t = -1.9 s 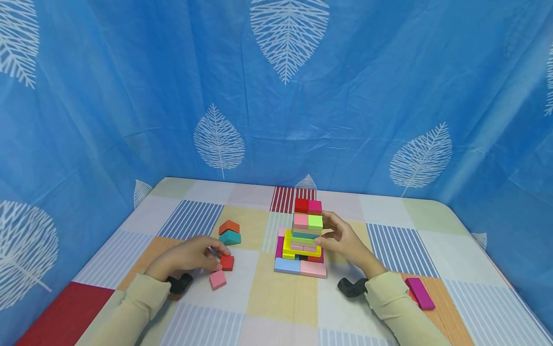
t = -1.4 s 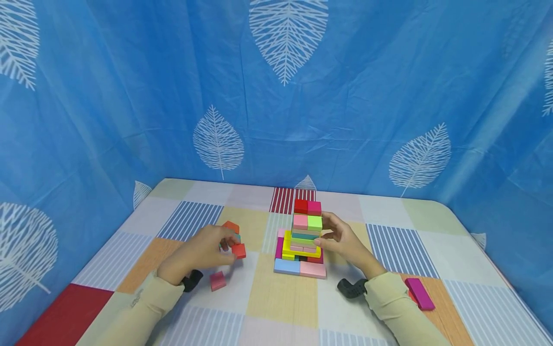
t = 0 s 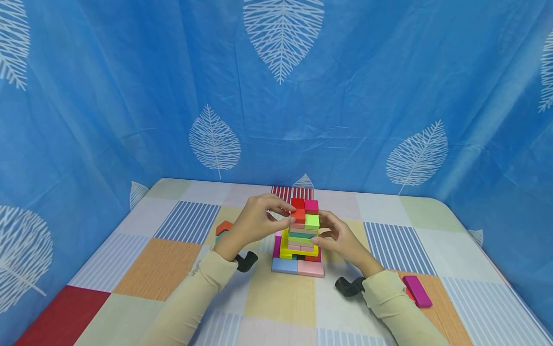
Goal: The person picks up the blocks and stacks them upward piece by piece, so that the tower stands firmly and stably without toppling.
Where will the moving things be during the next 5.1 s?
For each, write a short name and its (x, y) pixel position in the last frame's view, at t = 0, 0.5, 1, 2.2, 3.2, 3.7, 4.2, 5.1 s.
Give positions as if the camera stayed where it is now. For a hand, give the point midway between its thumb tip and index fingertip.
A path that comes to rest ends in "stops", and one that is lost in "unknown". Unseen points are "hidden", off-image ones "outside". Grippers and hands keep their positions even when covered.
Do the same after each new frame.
pink square block: (214, 282) (214, 282) (214, 282) (234, 270) (314, 215) stops
left hand: (296, 216) (261, 246) (215, 281) (235, 274) (312, 218) (306, 208) (297, 211) (297, 211)
right hand: (313, 226) (313, 226) (313, 226) (313, 226) (313, 228) (314, 224) (316, 213) (317, 213)

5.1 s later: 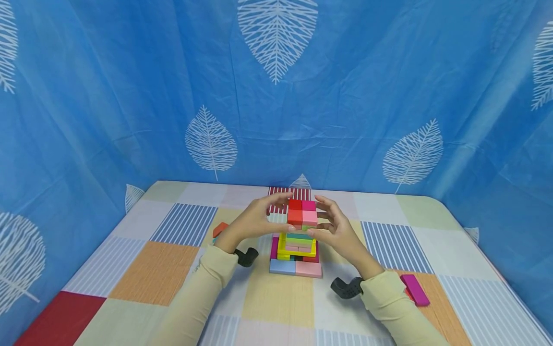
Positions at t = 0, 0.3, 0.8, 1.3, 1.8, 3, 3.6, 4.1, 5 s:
red-orange rectangular block: (406, 291) (406, 291) (406, 291) (396, 288) (380, 282) (304, 200) stops
right hand: (314, 213) (334, 211) (387, 252) (397, 290) (387, 283) (315, 200) (312, 201) (342, 212) (411, 286)

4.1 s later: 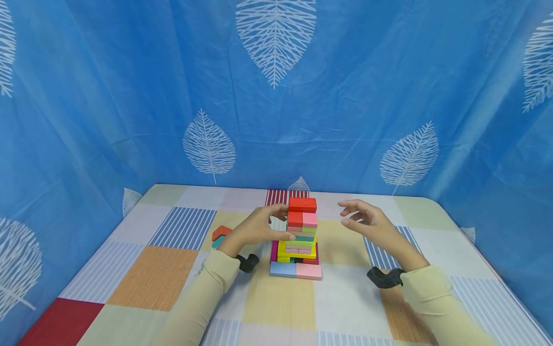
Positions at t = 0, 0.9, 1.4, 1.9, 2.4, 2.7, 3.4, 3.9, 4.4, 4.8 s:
magenta rectangular block: hidden (414, 292) (379, 277) (350, 227) (317, 216) (306, 215) stops
left hand: (295, 223) (295, 224) (296, 224) (296, 225) (294, 210) (295, 210) (294, 209) (288, 207) (237, 218) (224, 230)
right hand: (342, 214) (410, 287) (390, 277) (363, 230) (328, 218) (321, 217) (315, 209) stops

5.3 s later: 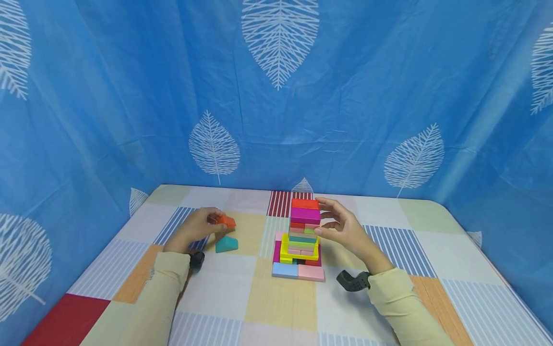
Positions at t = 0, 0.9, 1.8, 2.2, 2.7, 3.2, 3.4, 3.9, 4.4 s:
orange triangular block: (226, 222) (300, 195) (306, 200) stops
teal triangular block: (226, 244) (226, 244) (226, 244) (226, 244) (226, 244) (226, 244) (227, 243) (228, 241) (253, 213)
left hand: (226, 224) (300, 193) (308, 198) (293, 196) (251, 217) (228, 238) (225, 246) (228, 244) (251, 213)

